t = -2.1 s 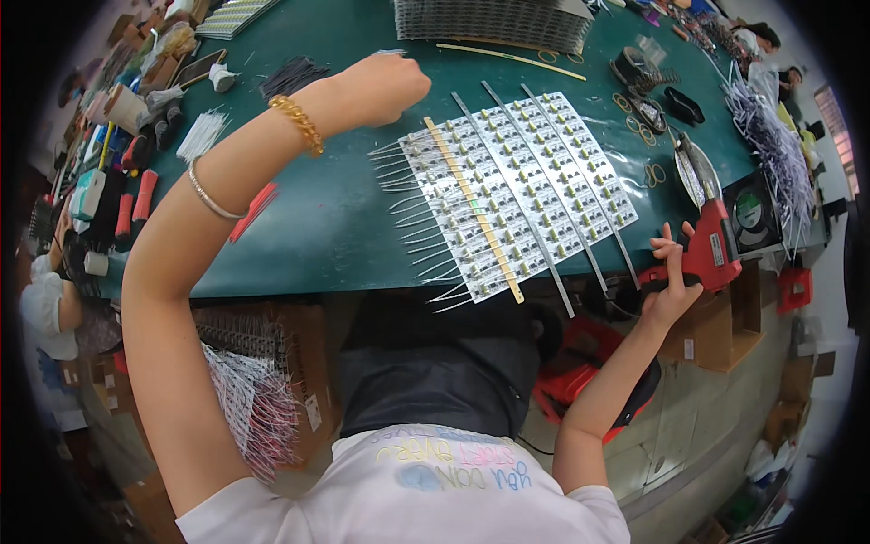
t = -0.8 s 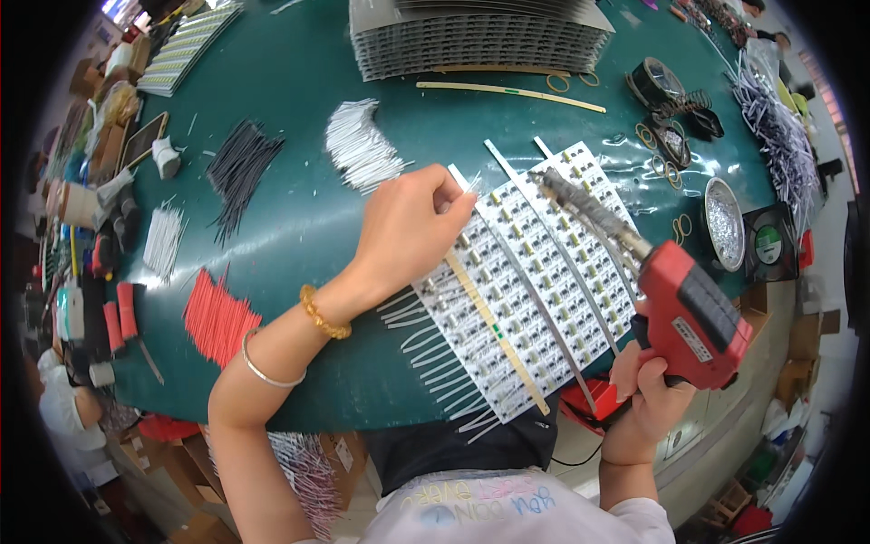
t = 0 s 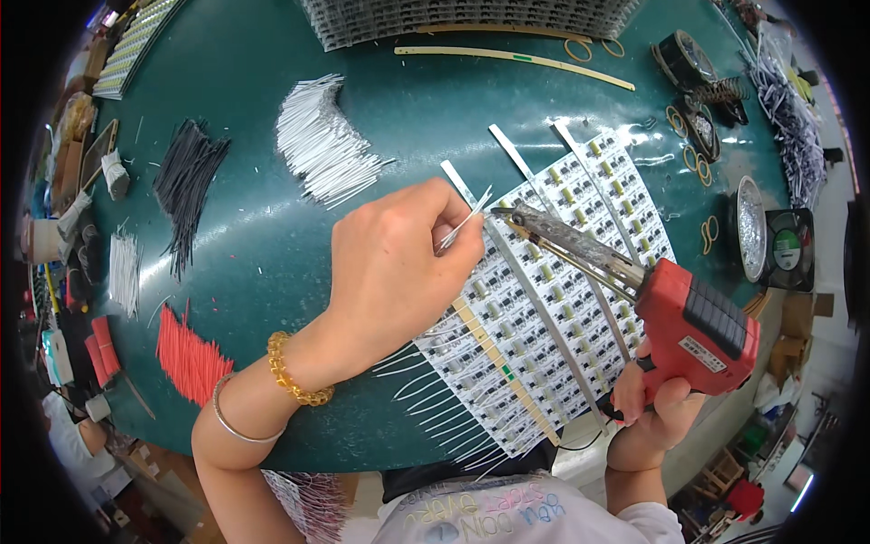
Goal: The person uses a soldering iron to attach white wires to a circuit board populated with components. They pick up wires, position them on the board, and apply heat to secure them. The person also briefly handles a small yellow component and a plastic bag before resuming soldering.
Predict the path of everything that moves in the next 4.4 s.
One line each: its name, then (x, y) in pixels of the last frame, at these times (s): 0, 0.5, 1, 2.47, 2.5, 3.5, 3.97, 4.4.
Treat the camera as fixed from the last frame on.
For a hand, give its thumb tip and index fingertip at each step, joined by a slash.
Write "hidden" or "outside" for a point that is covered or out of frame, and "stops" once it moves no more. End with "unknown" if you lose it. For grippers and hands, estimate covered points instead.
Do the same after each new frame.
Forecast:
red soldering gun: (676, 306) (689, 321) (713, 345) (678, 335) (678, 336) (668, 328) (663, 328) (677, 340)
small bunch of white wires: (466, 218) (467, 221) (497, 221) (462, 232) (462, 231) (477, 240) stops
left hand: (471, 221)/(454, 225) (473, 223)/(457, 226) (477, 233)/(467, 226) (479, 230)/(458, 232) (477, 230)/(457, 231) (494, 238)/(470, 240) stops
right hand: (686, 389)/(648, 338) (686, 407)/(660, 334) (698, 428)/(680, 342) (671, 419)/(652, 344) (668, 420)/(651, 344) (662, 416)/(650, 339) (652, 409)/(646, 353) (656, 426)/(656, 346)

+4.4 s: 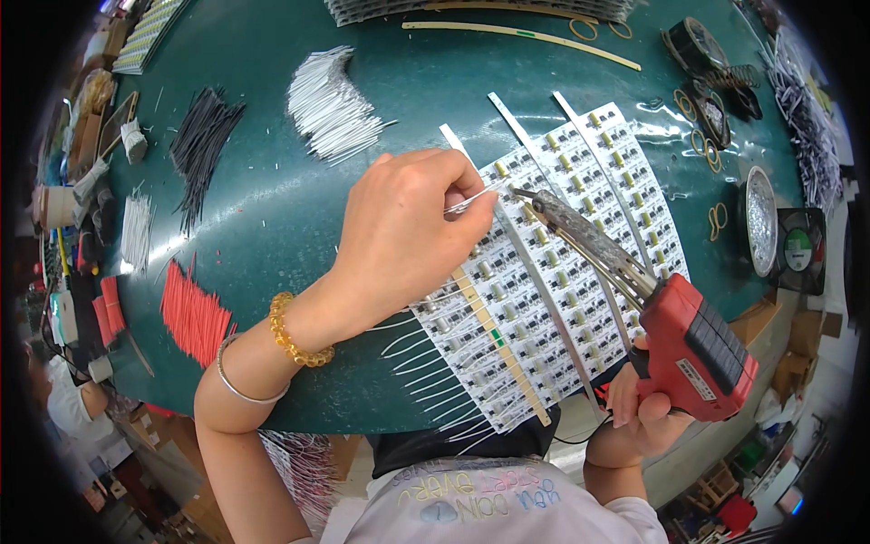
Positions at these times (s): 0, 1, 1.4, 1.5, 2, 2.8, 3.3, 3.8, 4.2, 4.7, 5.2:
red soldering gun: (678, 321) (673, 319) (672, 323) (686, 331) (695, 347) (673, 333) (691, 349) (682, 348) (673, 344) (674, 354) (689, 369)
small bunch of white wires: (472, 200) (476, 212) (478, 212) (477, 213) (465, 201) (483, 223) (484, 191) (502, 227) (499, 228) (497, 229) (513, 238)
left hand: (487, 199)/(463, 200) (485, 214)/(461, 220) (485, 213)/(464, 219) (485, 214)/(463, 219) (452, 213)/(437, 211) (486, 220)/(475, 223) (473, 212)/(459, 207) (503, 233)/(482, 234) (502, 231)/(482, 236) (498, 232)/(481, 234) (486, 243)/(480, 244)
right hand: (652, 411)/(658, 329) (668, 407)/(650, 338) (646, 410)/(654, 343) (664, 412)/(656, 342) (672, 426)/(662, 345) (657, 410)/(651, 349) (668, 427)/(661, 349) (667, 433)/(649, 349) (660, 422)/(641, 361) (656, 436)/(644, 356) (666, 443)/(661, 360)

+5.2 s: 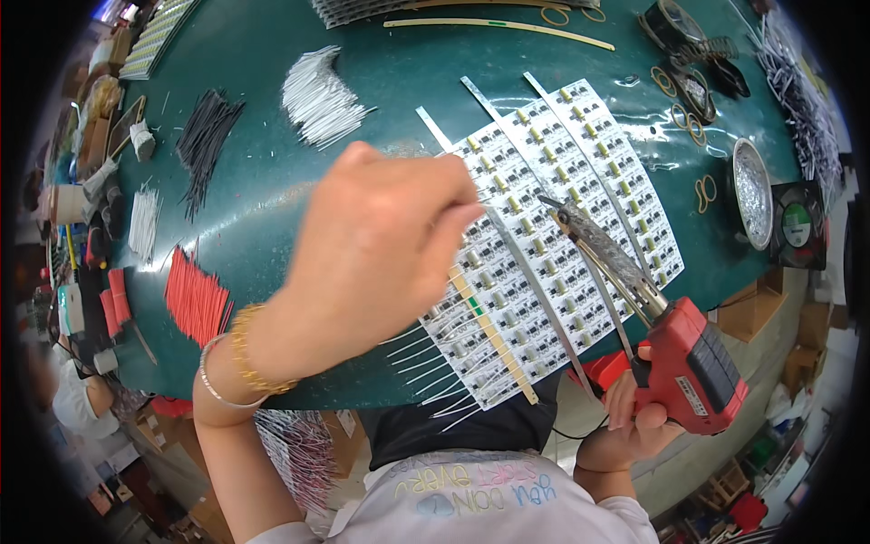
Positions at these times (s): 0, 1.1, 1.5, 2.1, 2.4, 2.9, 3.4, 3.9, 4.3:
red soldering gun: (682, 343) (671, 330) (683, 323) (686, 331) (693, 332) (694, 342) (681, 333) (666, 333) (677, 338)
small bunch of white wires: hidden hidden hidden hidden hidden (339, 168) (485, 215) (492, 219) (491, 222)
left hand: (457, 211)/(451, 212) (473, 222)/(470, 224) (335, 144)/(334, 138) (314, 134)/(327, 121) (332, 146)/(342, 138) (320, 181)/(316, 184) (486, 225)/(469, 228) (494, 223)/(479, 229) (495, 222)/(482, 231)
right hand: (661, 421)/(654, 337) (656, 409)/(642, 335) (669, 402)/(658, 332) (669, 400)/(657, 335) (673, 400)/(659, 337) (674, 417)/(658, 343) (667, 413)/(648, 334) (658, 410)/(637, 349) (658, 417)/(647, 348)

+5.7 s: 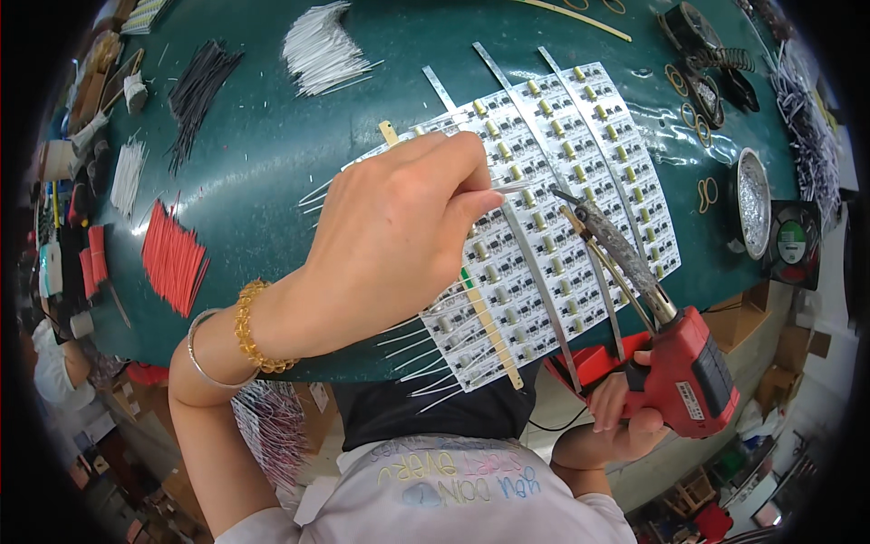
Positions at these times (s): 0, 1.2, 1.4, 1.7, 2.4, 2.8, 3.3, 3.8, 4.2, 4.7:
red soldering gun: (682, 348) (679, 344) (677, 348) (691, 368) (655, 357) (663, 366) (671, 386) (654, 371) stops
small bunch of white wires: (508, 188) (495, 204) (499, 197) (524, 219) (497, 216) (501, 210) (525, 229) (503, 223) stops
left hand: (485, 198)/(469, 196) (494, 210)/(474, 213) (491, 206)/(475, 207) (506, 219)/(489, 219) (497, 219)/(476, 227) (496, 217)/(477, 226) (504, 236)/(491, 235) (503, 228)/(480, 235) stops
right hand: (657, 426)/(644, 343) (657, 427)/(645, 343) (655, 433)/(642, 342) (660, 447)/(650, 360) (630, 431)/(627, 358) (631, 439)/(632, 358) (638, 458)/(634, 373) (630, 445)/(622, 372) (626, 437)/(618, 374) (627, 443)/(625, 363)

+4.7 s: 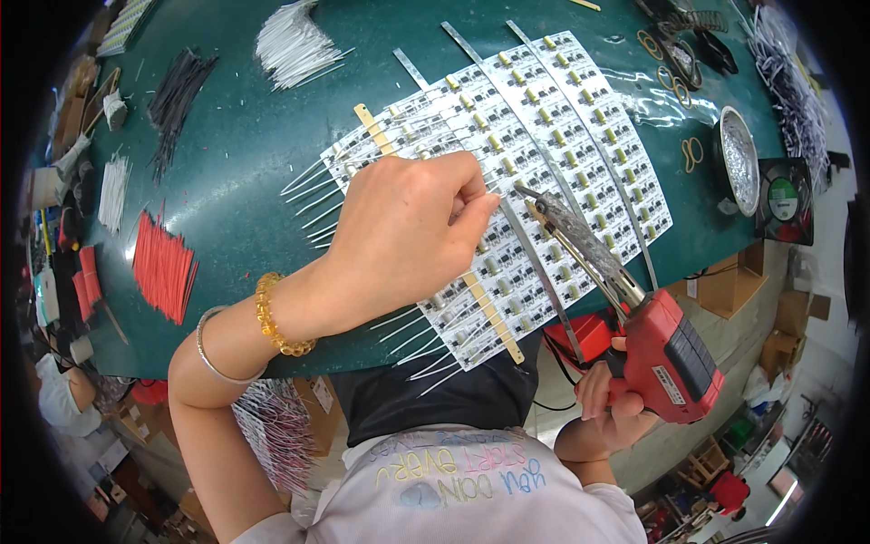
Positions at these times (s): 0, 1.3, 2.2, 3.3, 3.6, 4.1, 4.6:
red soldering gun: (658, 333) (657, 344) hidden (645, 359) (634, 364) (652, 357) (669, 365)
small bunch of white wires: (487, 194) (492, 204) (499, 214) (506, 230) (504, 230) hidden hidden
left hand: (488, 202)/(464, 210) (474, 212)/(453, 213) (496, 219)/(480, 219) (507, 230)/(494, 235) (504, 229)/(492, 235) (493, 227)/(491, 225) (304, 72)/(296, 68)
right hand: (637, 411)/(626, 331) (621, 418)/(630, 349) unknown

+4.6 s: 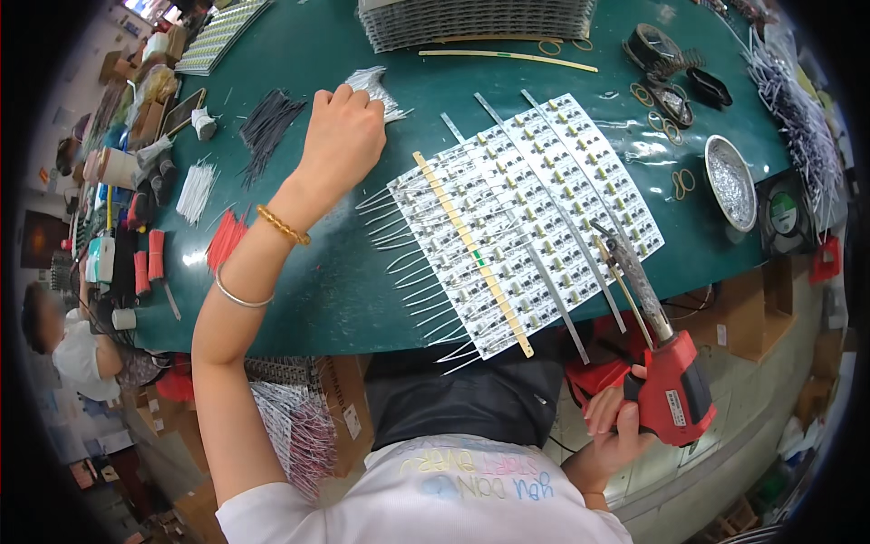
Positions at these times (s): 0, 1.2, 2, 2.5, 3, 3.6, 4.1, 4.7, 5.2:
red soldering gun: (669, 367) (667, 369) (650, 377) (646, 371) (666, 378) (658, 382) (651, 386) (659, 393) (650, 386)
small bunch of white wires: hidden (409, 125) (517, 248) (518, 252) (534, 247) (521, 264) (523, 262) (531, 265) (532, 268)
left hand: (374, 125)/(368, 121) (388, 116)/(383, 114) (518, 256)/(503, 261) (522, 257)/(504, 262) (523, 252)/(509, 254) (523, 265)/(507, 271) (524, 265)/(509, 270) (531, 269)/(520, 270) (529, 269)/(518, 273)
right hand: (631, 405)/(636, 361) (630, 407)/(634, 366) (634, 435)/(617, 381) (625, 431)/(614, 382) (640, 438)/(632, 377) unknown

